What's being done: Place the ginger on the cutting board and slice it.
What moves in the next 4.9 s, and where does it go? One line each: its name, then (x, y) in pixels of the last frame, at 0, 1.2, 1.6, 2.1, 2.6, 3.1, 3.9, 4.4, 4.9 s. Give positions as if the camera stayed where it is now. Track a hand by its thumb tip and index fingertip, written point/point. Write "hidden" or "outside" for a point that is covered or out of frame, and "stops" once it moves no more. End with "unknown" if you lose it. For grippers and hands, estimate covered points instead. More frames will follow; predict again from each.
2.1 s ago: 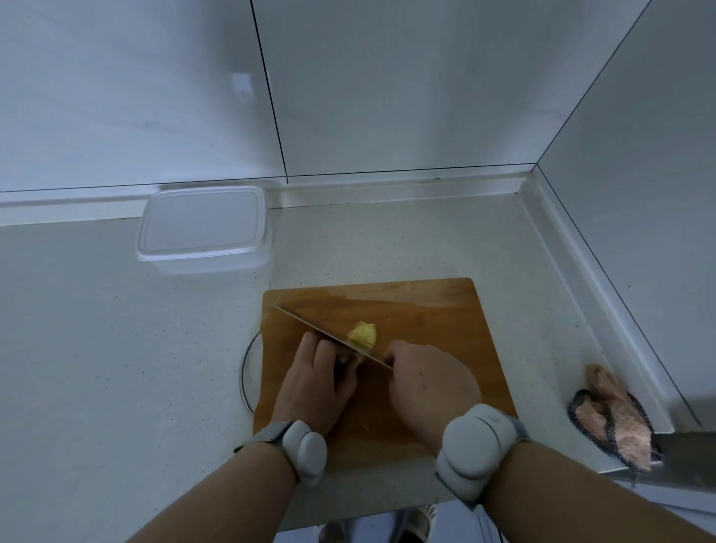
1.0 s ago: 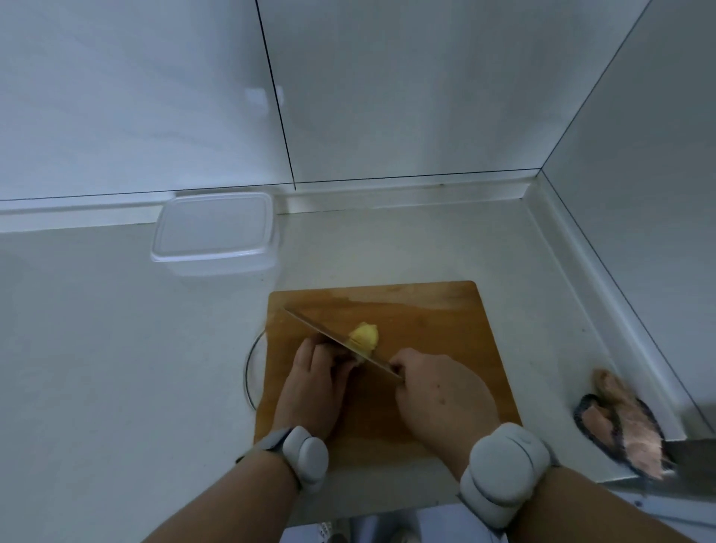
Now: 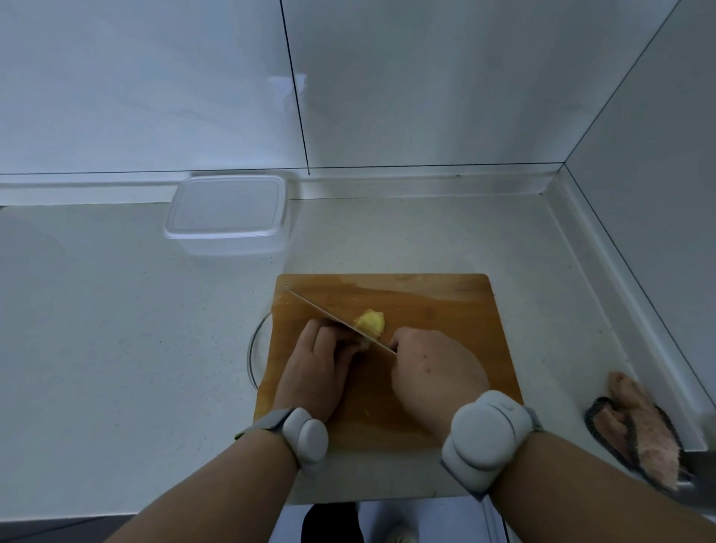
kitchen knife: (342, 321) (350, 331) (346, 327) (330, 316) (351, 325) (350, 331) (334, 319) (350, 327) (355, 331)
right hand: (401, 355)/(390, 356) (413, 368)/(403, 362) (408, 365)/(399, 359) (397, 349)/(385, 341) (414, 367)/(403, 364) (413, 373)/(404, 368) (399, 355)/(388, 349) (410, 363)/(399, 359) (417, 378)/(408, 379)

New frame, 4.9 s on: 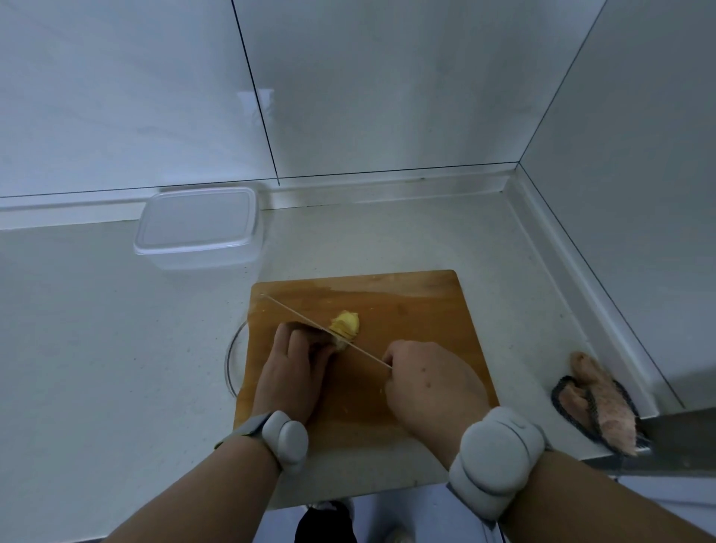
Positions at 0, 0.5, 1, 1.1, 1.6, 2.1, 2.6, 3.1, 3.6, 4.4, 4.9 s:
kitchen knife: (329, 331) (320, 326) (305, 319) (305, 319) (327, 333) (326, 329) (318, 324) (302, 318) (328, 326) (327, 330) (323, 341)
left hand: (330, 348)/(318, 339) (331, 348)/(321, 337) (329, 344)/(318, 337) (330, 344)/(318, 338) (333, 344)/(318, 338) (333, 349)/(321, 337) (339, 345)/(319, 338) (330, 345)/(318, 338) (335, 349)/(322, 337) (334, 362)/(324, 351) (332, 359)/(329, 345)
right hand: (391, 371)/(382, 373) (380, 364)/(371, 363) (368, 350)/(358, 348) (371, 349)/(359, 346) (387, 368)/(377, 367) (387, 366)/(377, 368) (374, 360)/(365, 362) (367, 351)/(356, 350) (386, 362)/(378, 365) (390, 366)/(380, 368) (385, 368)/(375, 366)

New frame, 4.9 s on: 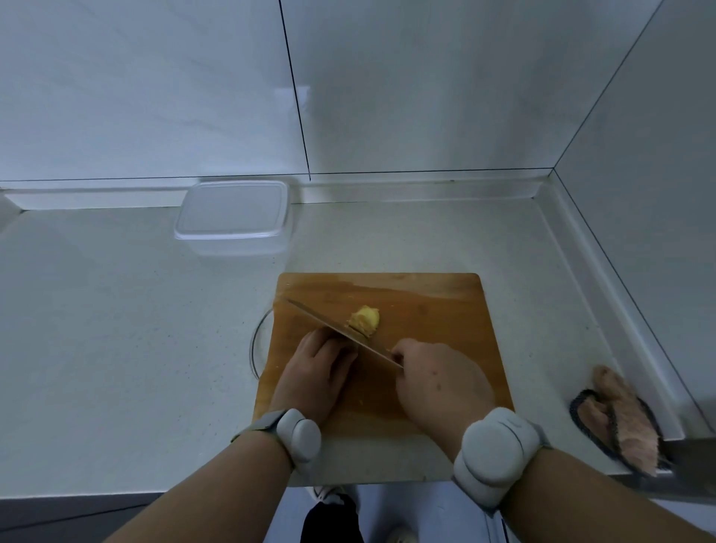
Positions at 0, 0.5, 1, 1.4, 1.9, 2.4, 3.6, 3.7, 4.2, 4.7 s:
kitchen knife: (343, 333) (347, 330) (341, 325) (338, 321) (340, 322) (342, 330) (321, 315) (321, 316) (333, 324) (333, 326)
right hand: (402, 364)/(392, 360) (406, 370)/(394, 364) (407, 366)/(393, 363) (397, 357)/(386, 360) (396, 360)/(385, 359) (402, 368)/(392, 365) (382, 348)/(373, 343) (382, 349)/(372, 343) (391, 357)/(381, 352) (395, 363)/(385, 358)

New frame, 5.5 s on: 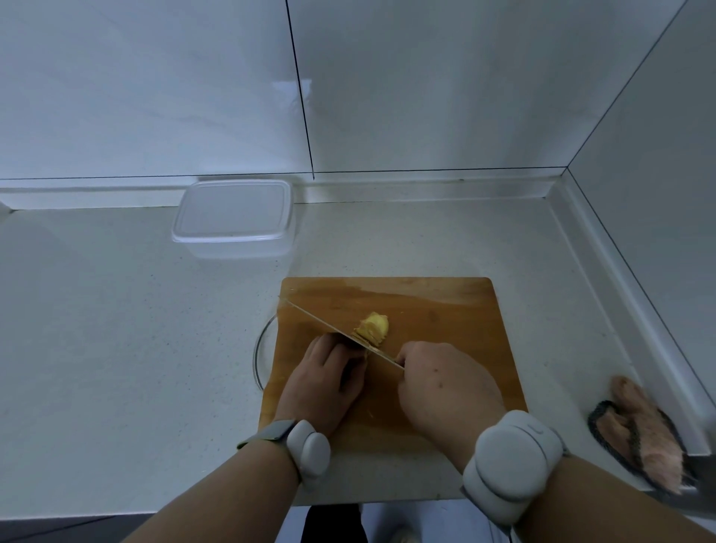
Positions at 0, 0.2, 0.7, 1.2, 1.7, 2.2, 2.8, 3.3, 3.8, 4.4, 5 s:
kitchen knife: (342, 334) (339, 332) (331, 324) (338, 330) (349, 341) (344, 339) (324, 322) (329, 325) stops
right hand: (403, 374)/(394, 371) (403, 372)/(393, 369) (397, 366)/(386, 370) (404, 368)/(393, 367) (411, 380)/(399, 377) (409, 379)/(397, 374) (391, 362)/(379, 364) (381, 356)/(380, 338) (386, 355)/(369, 340) (387, 364)/(368, 343) (392, 358)/(372, 347)

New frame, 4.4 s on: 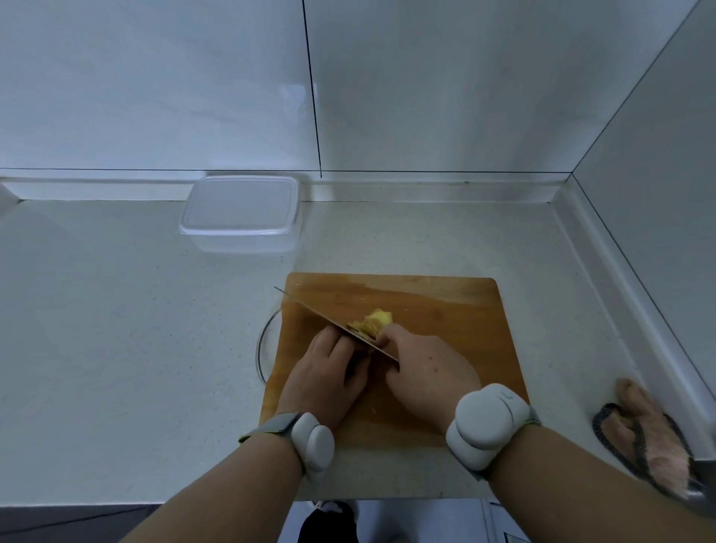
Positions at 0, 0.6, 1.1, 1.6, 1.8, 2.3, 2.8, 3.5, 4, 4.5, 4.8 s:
kitchen knife: (337, 324) (338, 322) (338, 319) (338, 323) (339, 323) (344, 323) (342, 324) (347, 303) (350, 302) (352, 325) (349, 332)
right hand: (392, 359)/(373, 338) (397, 354)/(377, 343) (399, 353)/(382, 350) (396, 356)/(376, 338) (395, 358)/(373, 336) (397, 354)/(364, 320) (397, 360)/(366, 325) (400, 335)/(378, 319) (401, 337)/(378, 317) (403, 358)/(386, 349) (407, 364)/(394, 358)

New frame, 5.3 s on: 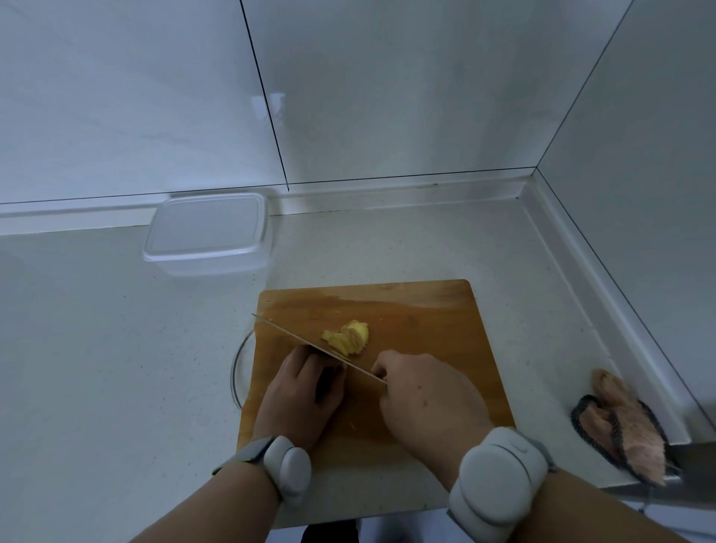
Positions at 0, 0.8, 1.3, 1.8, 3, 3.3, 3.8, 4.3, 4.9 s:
kitchen knife: (319, 348) (312, 345) (311, 339) (313, 347) (304, 339) (310, 341) (310, 347) (308, 346) (304, 339)
right hand: (389, 382)/(374, 374) (379, 378)/(365, 365) (373, 370)/(357, 361) (381, 385)/(366, 372) (368, 367)/(354, 365) (372, 374)/(356, 371) (376, 381)/(363, 373) (374, 382)/(361, 369) (370, 371)/(356, 366)

